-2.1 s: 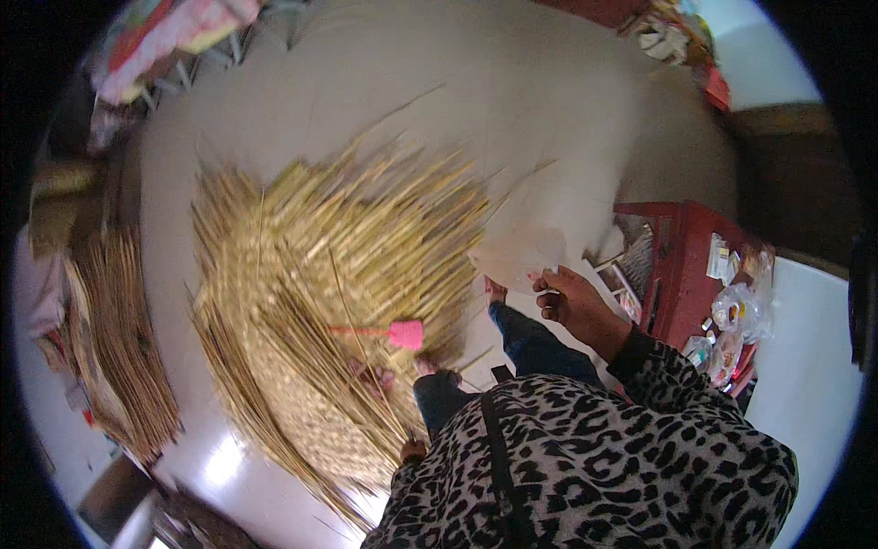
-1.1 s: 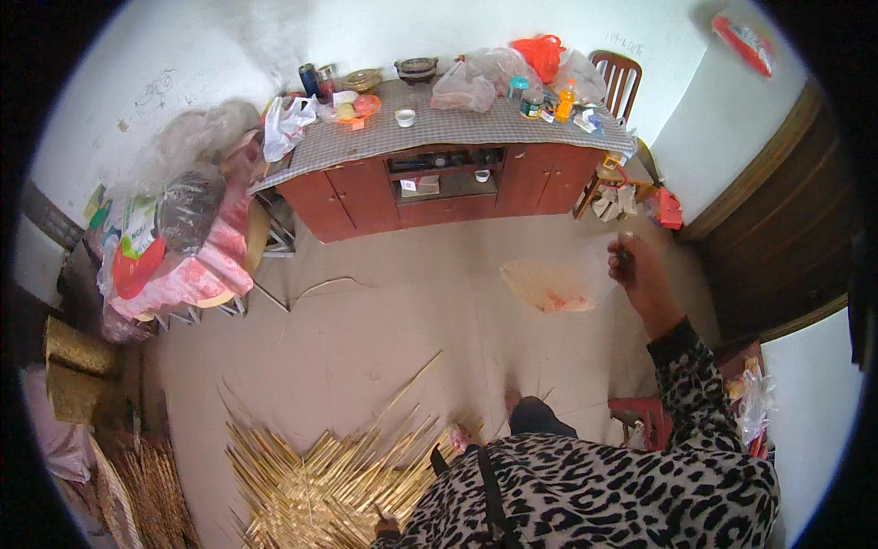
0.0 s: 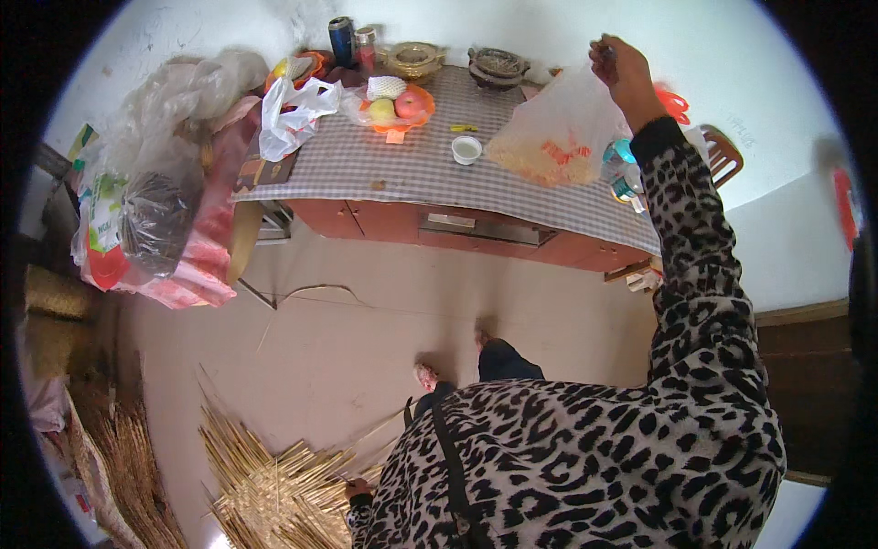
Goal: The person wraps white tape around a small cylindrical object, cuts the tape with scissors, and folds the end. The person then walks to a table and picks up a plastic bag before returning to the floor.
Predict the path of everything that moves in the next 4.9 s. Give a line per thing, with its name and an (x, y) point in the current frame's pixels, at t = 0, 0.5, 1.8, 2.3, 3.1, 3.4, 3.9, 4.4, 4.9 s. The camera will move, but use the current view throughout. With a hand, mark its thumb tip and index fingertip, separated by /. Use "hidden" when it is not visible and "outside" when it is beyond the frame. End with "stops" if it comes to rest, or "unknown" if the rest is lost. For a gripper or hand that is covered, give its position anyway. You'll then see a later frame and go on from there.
clear plastic bag with red print: (556, 135) (479, 75) hidden hidden hidden hidden hidden hidden hidden
black metal scissors: hidden hidden (409, 493) (278, 501) (225, 339) (219, 381) (199, 441) (183, 463) (163, 462)
left hand: (358, 480)/(360, 483) (407, 473)/(409, 478) (378, 498)/(384, 494) (266, 504)/(263, 486) (286, 517)/(289, 503) (276, 529)/(276, 516) outside outside outside
right hand: (607, 42)/(600, 47) (514, 12)/(509, 16) (401, 244)/(392, 238) (288, 497)/(278, 491) (232, 346)/(234, 339) (226, 387)/(224, 377) (203, 448)/(203, 435) (186, 469)/(184, 458) (167, 468)/(167, 461)

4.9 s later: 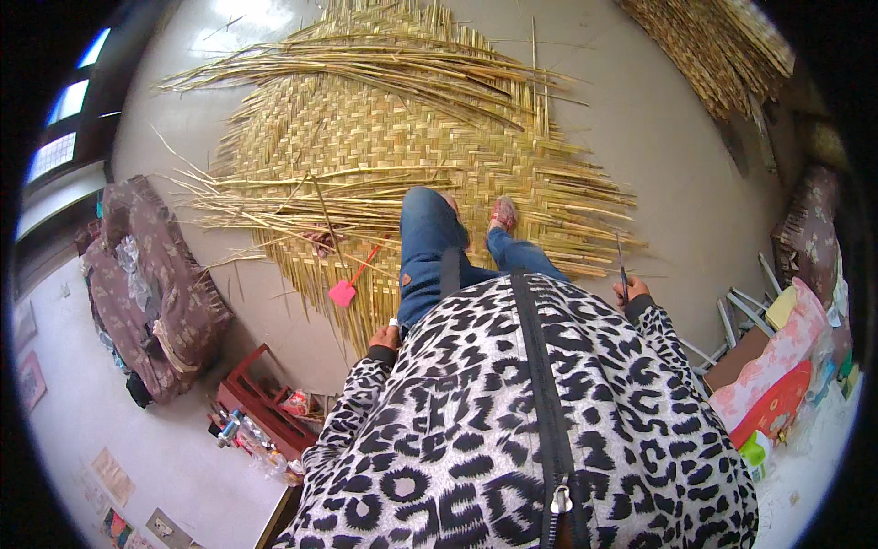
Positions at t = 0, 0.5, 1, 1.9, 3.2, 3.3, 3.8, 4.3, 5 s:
black metal scissors: (623, 274) (621, 279) (621, 285) (480, 288) (475, 224) (481, 220) (496, 215) (497, 209) (512, 211)
left hand: (396, 326)/(398, 333) (388, 301)/(386, 311) (376, 256)/(377, 261) (374, 186)/(369, 182) (447, 202)/(439, 192) (448, 207)/(440, 196) (465, 232)/(465, 229) (503, 205)/(506, 203) (518, 174)/(517, 173)
right hand: (612, 285)/(617, 286) (611, 289)/(618, 290) (610, 292)/(616, 294) (462, 290)/(470, 298) (467, 221)/(470, 230) (468, 216)/(469, 223) (485, 213)/(487, 215) (490, 211)/(484, 217) (432, 288)/(426, 292)

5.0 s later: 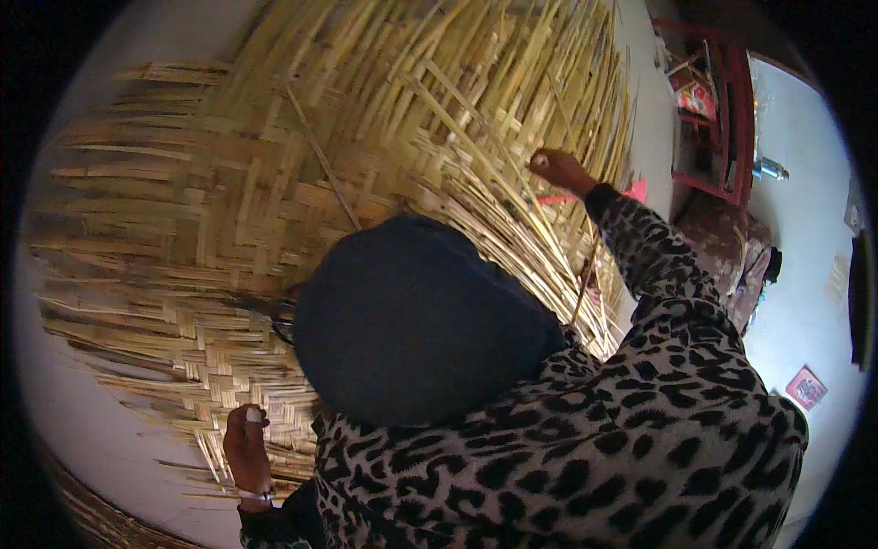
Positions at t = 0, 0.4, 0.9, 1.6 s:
long flat reed strip: (510, 185) (510, 185) (513, 202) (535, 192)
right hand: (525, 167)/(535, 164) (510, 263)/(531, 214) (527, 245)/(534, 235) (550, 231)/(556, 223)

